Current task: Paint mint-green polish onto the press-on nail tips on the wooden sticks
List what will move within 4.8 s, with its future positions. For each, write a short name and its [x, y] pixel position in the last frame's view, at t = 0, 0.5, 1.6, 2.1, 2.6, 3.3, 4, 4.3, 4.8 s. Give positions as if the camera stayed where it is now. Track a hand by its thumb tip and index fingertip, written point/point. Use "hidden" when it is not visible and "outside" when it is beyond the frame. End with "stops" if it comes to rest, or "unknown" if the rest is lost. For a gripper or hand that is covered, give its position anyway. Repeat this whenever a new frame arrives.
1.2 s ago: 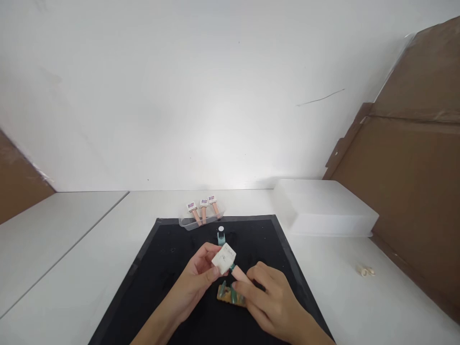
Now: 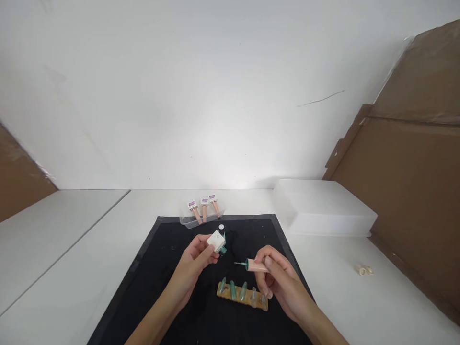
white square nail polish bottle: [216, 242] [219, 251] [216, 256] [220, 257] [220, 257] [220, 257] [220, 257] [220, 259] [217, 261]
pink-handled polish brush: [256, 265] [257, 270] [254, 271] [255, 269] [259, 250] [264, 238] [248, 237] hidden hidden
wooden stand with press-on nail tips: [242, 296] [242, 296] [242, 296] [242, 296] [242, 296] [240, 293] [217, 243] [215, 244] [210, 243]
left hand: [215, 243]/[216, 241] [220, 257]/[221, 245] [217, 262]/[225, 247] [211, 265]/[221, 242] [215, 304]/[222, 284] [225, 293]/[220, 276] [196, 248]/[193, 235] [194, 248]/[190, 235] [187, 247]/[186, 234]
right hand: [264, 253]/[258, 268] [260, 266]/[251, 264] [254, 271]/[249, 271] [254, 269]/[250, 269] [258, 244]/[255, 248] [262, 237]/[261, 230] [242, 255]/[241, 236] [231, 256]/[225, 240] [237, 260]/[218, 251]

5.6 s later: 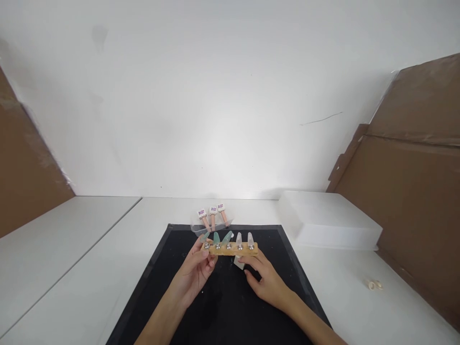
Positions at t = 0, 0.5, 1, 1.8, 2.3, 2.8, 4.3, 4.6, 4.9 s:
pink-handled polish brush: hidden hidden hidden [267, 258] [262, 255] [280, 264] [273, 269] [274, 264] [274, 268]
wooden stand with press-on nail tips: [231, 248] [233, 250] [233, 250] [239, 259] [229, 267] [234, 278] [243, 284] [248, 286] [249, 287]
left hand: [211, 250]/[208, 240] [214, 250]/[211, 240] [214, 250]/[211, 239] [235, 265]/[233, 253] [244, 269]/[242, 266] [253, 280]/[246, 281] [259, 289]/[248, 286] [262, 298]/[249, 285] [255, 284]/[250, 283]
right hand: [250, 270]/[238, 262] [249, 271]/[237, 266] [250, 269]/[238, 261] [262, 264]/[256, 256] [257, 271]/[253, 253] [288, 260]/[277, 269] [273, 261]/[269, 273] [277, 258]/[271, 262] [276, 264]/[270, 267]

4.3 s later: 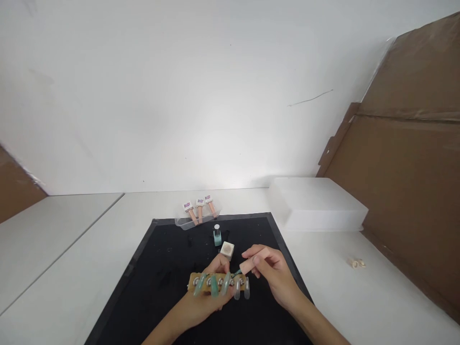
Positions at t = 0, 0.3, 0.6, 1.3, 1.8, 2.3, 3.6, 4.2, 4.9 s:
pink-handled polish brush: [251, 264] [252, 258] [252, 263] [254, 258] [250, 275] [253, 275] [253, 267] [257, 263] [257, 269]
wooden stand with press-on nail tips: [218, 283] [223, 285] [224, 286] [224, 290] [226, 287] [226, 286] [229, 288] [230, 292] [230, 294]
left hand: [237, 285]/[227, 282] [238, 296]/[228, 281] [232, 281]/[229, 279] [228, 285]/[228, 283] [235, 281]/[227, 284] [235, 276]/[227, 283] [237, 286]/[230, 288] [240, 290]/[233, 293] [236, 291]/[230, 288]
right hand: [251, 255]/[248, 268] [256, 252]/[249, 256] [254, 259]/[248, 262] [257, 258]/[251, 257] [247, 272]/[245, 278] [249, 271]/[247, 278] [249, 259]/[251, 271] [252, 255]/[255, 263] [253, 260]/[254, 271]

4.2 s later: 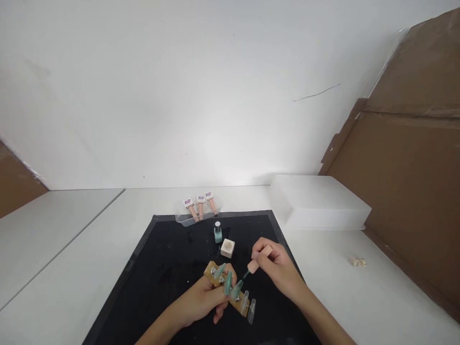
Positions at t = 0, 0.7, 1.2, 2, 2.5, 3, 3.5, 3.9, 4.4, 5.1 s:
pink-handled polish brush: [257, 262] [258, 268] [258, 267] [259, 272] [259, 273] [259, 275] [261, 275] [260, 273] [262, 273] [253, 276]
wooden stand with press-on nail tips: [230, 290] [230, 292] [229, 295] [231, 295] [230, 296] [228, 295] [228, 296] [229, 299] [229, 301] [230, 305]
left hand: [240, 288]/[233, 291] [236, 289]/[229, 286] [233, 289]/[230, 282] [231, 287]/[227, 289] [227, 286]/[228, 288] [226, 285]/[227, 287] [227, 288]/[227, 289] [228, 291]/[226, 290] [229, 295]/[227, 292] [229, 304]/[230, 294]
right hand: [253, 253]/[256, 262] [254, 259]/[254, 269] [255, 258]/[255, 268] [254, 266]/[259, 280] [255, 271]/[258, 283] [256, 274]/[258, 286] [256, 270]/[261, 284] [255, 267]/[260, 282] [256, 265]/[261, 278] [250, 268]/[252, 276]

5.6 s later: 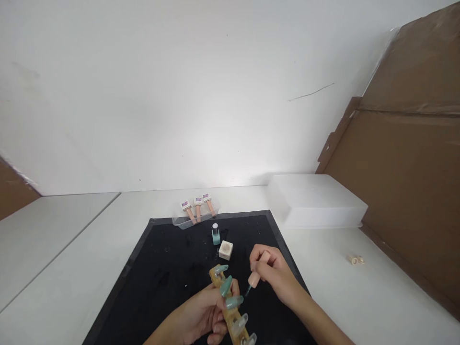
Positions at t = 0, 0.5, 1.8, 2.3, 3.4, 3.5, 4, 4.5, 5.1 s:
white square nail polish bottle: [226, 250] [226, 250] [226, 250] [226, 250] [226, 250] [226, 250] [226, 250] [219, 252] [212, 248]
pink-handled polish brush: [257, 273] [264, 263] [260, 272] [259, 256] [255, 257] [256, 257] [254, 258] [252, 263] [248, 258]
wooden stand with press-on nail tips: [229, 310] [232, 290] [235, 298] [236, 301] [234, 299] [234, 298] [231, 301] stops
left hand: [229, 310]/[230, 299] [239, 290]/[236, 288] [242, 299]/[238, 294] [241, 304]/[240, 289] [216, 296]/[217, 290] [211, 297]/[215, 285] [214, 263]/[225, 242] [215, 259]/[224, 252] [206, 245]/[212, 236]
right hand: [253, 266]/[254, 272] [260, 253]/[263, 265] [254, 263]/[258, 275] [257, 248]/[259, 256] [252, 248]/[255, 259] [251, 248]/[255, 259] [251, 249]/[254, 261] [248, 253]/[252, 267] [249, 260]/[240, 255]

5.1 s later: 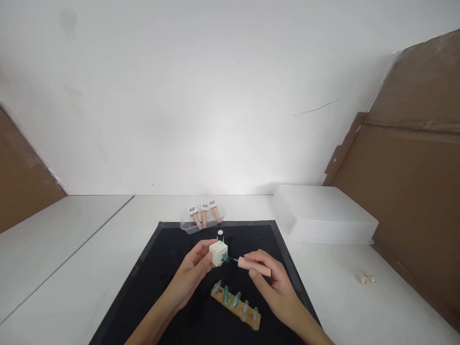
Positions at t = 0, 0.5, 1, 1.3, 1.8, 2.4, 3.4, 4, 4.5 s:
white square nail polish bottle: [218, 253] [212, 255] [215, 256] [217, 257] [215, 267] [215, 266] [214, 265] [208, 252] [215, 254]
pink-handled polish brush: [251, 265] [245, 280] [243, 282] [238, 281] [233, 286] [233, 287] [233, 284] [241, 267] [248, 269]
left hand: [213, 250]/[218, 242] [207, 252]/[214, 241] [209, 252]/[216, 243] [210, 255]/[215, 245] [211, 269]/[211, 262] [211, 263]/[208, 262] [213, 265]/[202, 267] [206, 253]/[197, 257] [217, 256]/[208, 258]
right hand: [251, 267]/[243, 262] [246, 289]/[234, 278] [245, 290]/[231, 278] [241, 287]/[227, 277] [240, 291]/[227, 281] [233, 291]/[221, 287] [237, 287]/[223, 280] [241, 261]/[233, 265] [250, 256]/[239, 269]

